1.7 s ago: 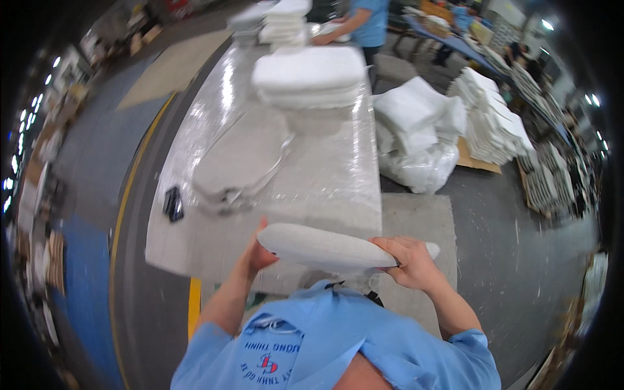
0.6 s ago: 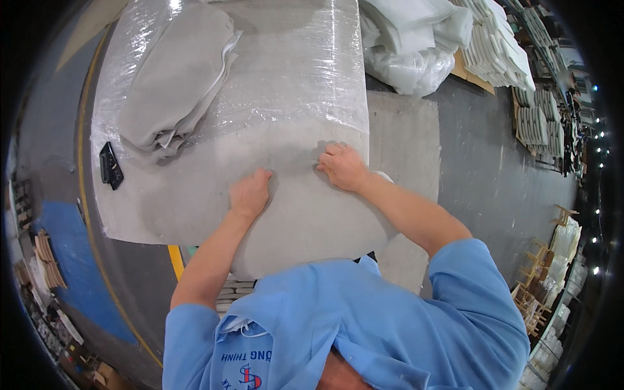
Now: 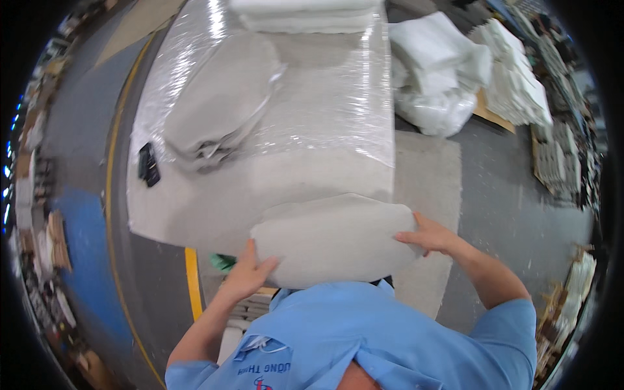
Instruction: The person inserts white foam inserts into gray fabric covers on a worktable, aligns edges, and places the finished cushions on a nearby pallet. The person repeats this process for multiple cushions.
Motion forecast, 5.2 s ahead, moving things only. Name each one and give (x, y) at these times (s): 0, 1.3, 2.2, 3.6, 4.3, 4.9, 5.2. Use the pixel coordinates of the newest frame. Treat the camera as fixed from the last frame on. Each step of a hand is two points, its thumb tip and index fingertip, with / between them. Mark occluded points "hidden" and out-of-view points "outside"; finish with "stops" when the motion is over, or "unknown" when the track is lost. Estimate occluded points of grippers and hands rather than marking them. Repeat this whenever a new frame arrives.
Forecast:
padded cushion in gray fabric cover: (336, 242) (332, 249) (364, 175) (361, 166) (376, 171) (385, 169) (382, 169)
left hand: (267, 254)/(248, 239) (260, 212)/(260, 227) (331, 55)/(358, 68) (396, 54)/(399, 72) (341, 138)/(350, 141) (351, 129)/(353, 138) (362, 105)/(374, 117)
right hand: (396, 234)/(406, 218) (385, 206)/(389, 216) (394, 190)/(388, 181) (357, 89)/(353, 87) (399, 88)/(391, 87) (432, 101)/(423, 100) (423, 103)/(416, 104)

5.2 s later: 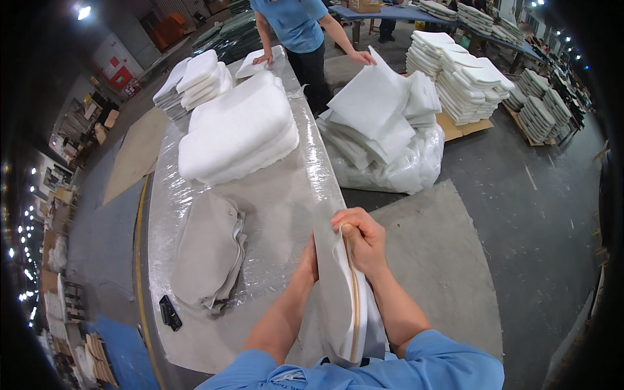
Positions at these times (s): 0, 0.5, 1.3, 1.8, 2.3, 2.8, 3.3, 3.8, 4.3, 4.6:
padded cushion in gray fabric cover: (345, 287) (336, 290) (333, 277) (331, 276) (333, 280) (331, 282) (332, 282) (326, 278) (328, 277) (328, 282)
left hand: (316, 228)/(335, 231) (304, 180)/(320, 207) (293, 192)/(301, 185) (287, 188)/(297, 182) (290, 156)/(316, 160) (344, 174)/(364, 191) (281, 173)/(304, 163) (289, 201)/(302, 195) (287, 202)/(301, 198) (300, 232)/(299, 222)
right hand: (342, 225)/(338, 227) (324, 247)/(322, 247) (314, 162)/(291, 160) (311, 202)/(301, 188) (299, 211)/(296, 209) (309, 221)/(307, 223) (309, 222)/(306, 223) (301, 168)/(283, 166) (302, 185)/(293, 176) (306, 215)/(295, 210)

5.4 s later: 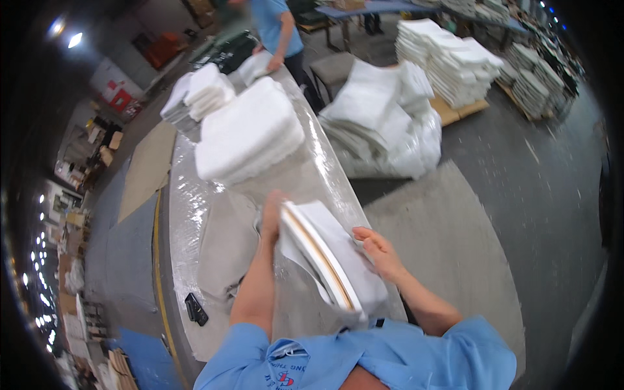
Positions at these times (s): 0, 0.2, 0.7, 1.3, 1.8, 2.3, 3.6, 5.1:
padded cushion in gray fabric cover: (326, 259) (330, 260) (337, 292) (348, 297) (352, 300) (344, 271) (308, 299) (269, 332)
left hand: (281, 196)/(289, 194) (245, 242)/(254, 239) (253, 316)/(267, 312) (283, 328)/(295, 323) (298, 318)/(308, 325) (269, 307)/(289, 298) (296, 340)/(280, 293) (221, 370)/(212, 357)
right hand: (363, 239)/(354, 233) (407, 263)/(390, 261) (412, 228)/(388, 239) (416, 232)/(398, 250) (416, 235)/(401, 254) (417, 208)/(405, 215) (354, 260)/(349, 264) (320, 265)/(313, 271)

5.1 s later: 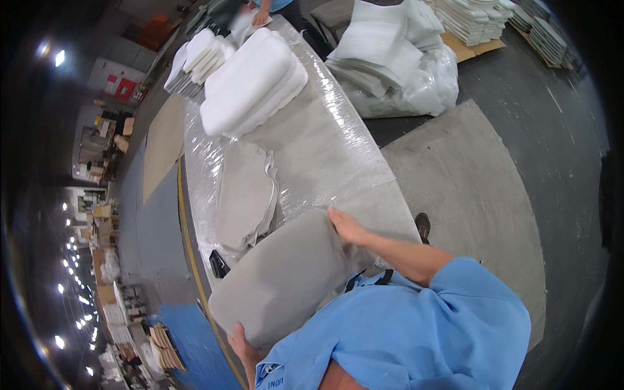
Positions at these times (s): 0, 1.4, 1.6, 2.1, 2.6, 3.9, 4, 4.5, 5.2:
padded cushion in gray fabric cover: (285, 281) (386, 208) (395, 203) (388, 214) (396, 196) (376, 204) (382, 199) (385, 202) (388, 199)
left hand: (239, 327)/(231, 314) (366, 249)/(378, 257) (363, 216)/(371, 226) (374, 93)/(382, 108) (354, 109)/(369, 104) (345, 113)/(358, 117) (345, 104)/(360, 108) (393, 89)/(398, 95) (345, 90)/(366, 89)
right hand: (331, 205)/(326, 213) (353, 125)/(348, 123) (364, 121)/(362, 122) (359, 140)/(359, 142) (391, 78)/(373, 89) (363, 133)/(352, 114) (366, 132)/(357, 122) (360, 131)/(357, 130) (372, 140)/(368, 137)

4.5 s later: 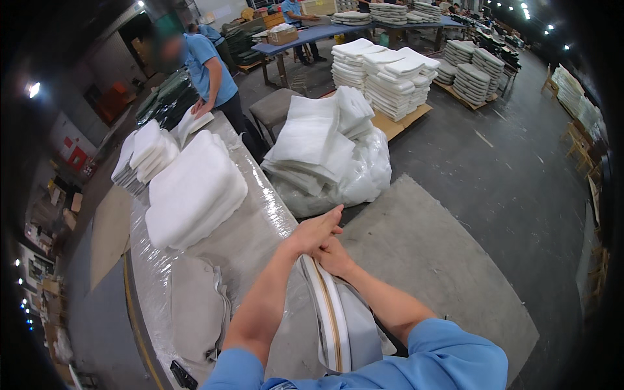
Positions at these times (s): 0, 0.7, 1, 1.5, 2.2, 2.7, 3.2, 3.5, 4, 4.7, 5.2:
padded cushion in gray fabric cover: (338, 312) (341, 309) (340, 305) (346, 303) (339, 301) (340, 309) (345, 294) (346, 299) (347, 300) (324, 327) (338, 358)
left hand: (332, 207)/(337, 206) (286, 211)/(306, 205) (301, 225)/(316, 222) (315, 223)/(319, 220) (289, 223)/(317, 224) (315, 202)/(334, 213) (311, 218)/(325, 214) (318, 224)/(318, 215) (330, 268)/(323, 253) (242, 354)/(254, 347) outside/(289, 385)
right hand: (303, 249)/(301, 248) (316, 257)/(312, 255) (326, 216)/(315, 224) (320, 194)/(303, 192) (316, 243)/(307, 236) (314, 255)/(315, 254) (330, 187)/(315, 199) (319, 193)/(304, 195) (320, 216)/(312, 225) (401, 260)/(388, 265) (397, 300)/(387, 301)

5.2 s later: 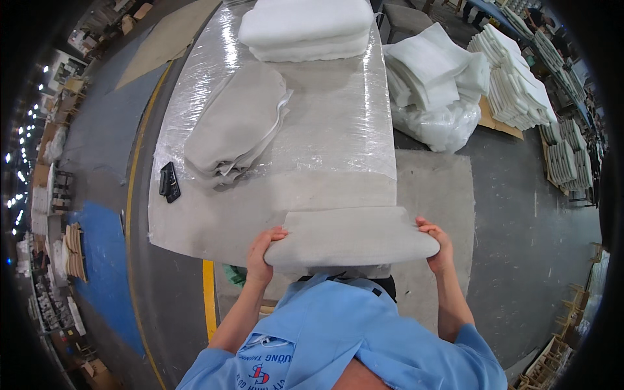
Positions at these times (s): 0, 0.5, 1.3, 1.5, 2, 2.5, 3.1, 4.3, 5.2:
padded cushion in gray fabric cover: (351, 240) (355, 239) (364, 232) (360, 228) (357, 232) (354, 241) (354, 231) (349, 235) (351, 242)
left hand: (269, 236)/(284, 238) (324, 220)/(314, 199) (332, 201)/(321, 204) (335, 201)/(323, 200) (301, 235)/(304, 224) (305, 236)/(307, 224) (270, 217)/(270, 215) (338, 218)/(328, 211) (328, 208)/(315, 211)
right hand: (429, 230)/(420, 224) (390, 208)/(395, 209) (392, 200)/(393, 202) (393, 196)/(394, 197) (367, 246)/(368, 229) (365, 238)/(364, 224) (359, 267)/(346, 243) (369, 262)/(366, 258) (367, 211)/(368, 209)

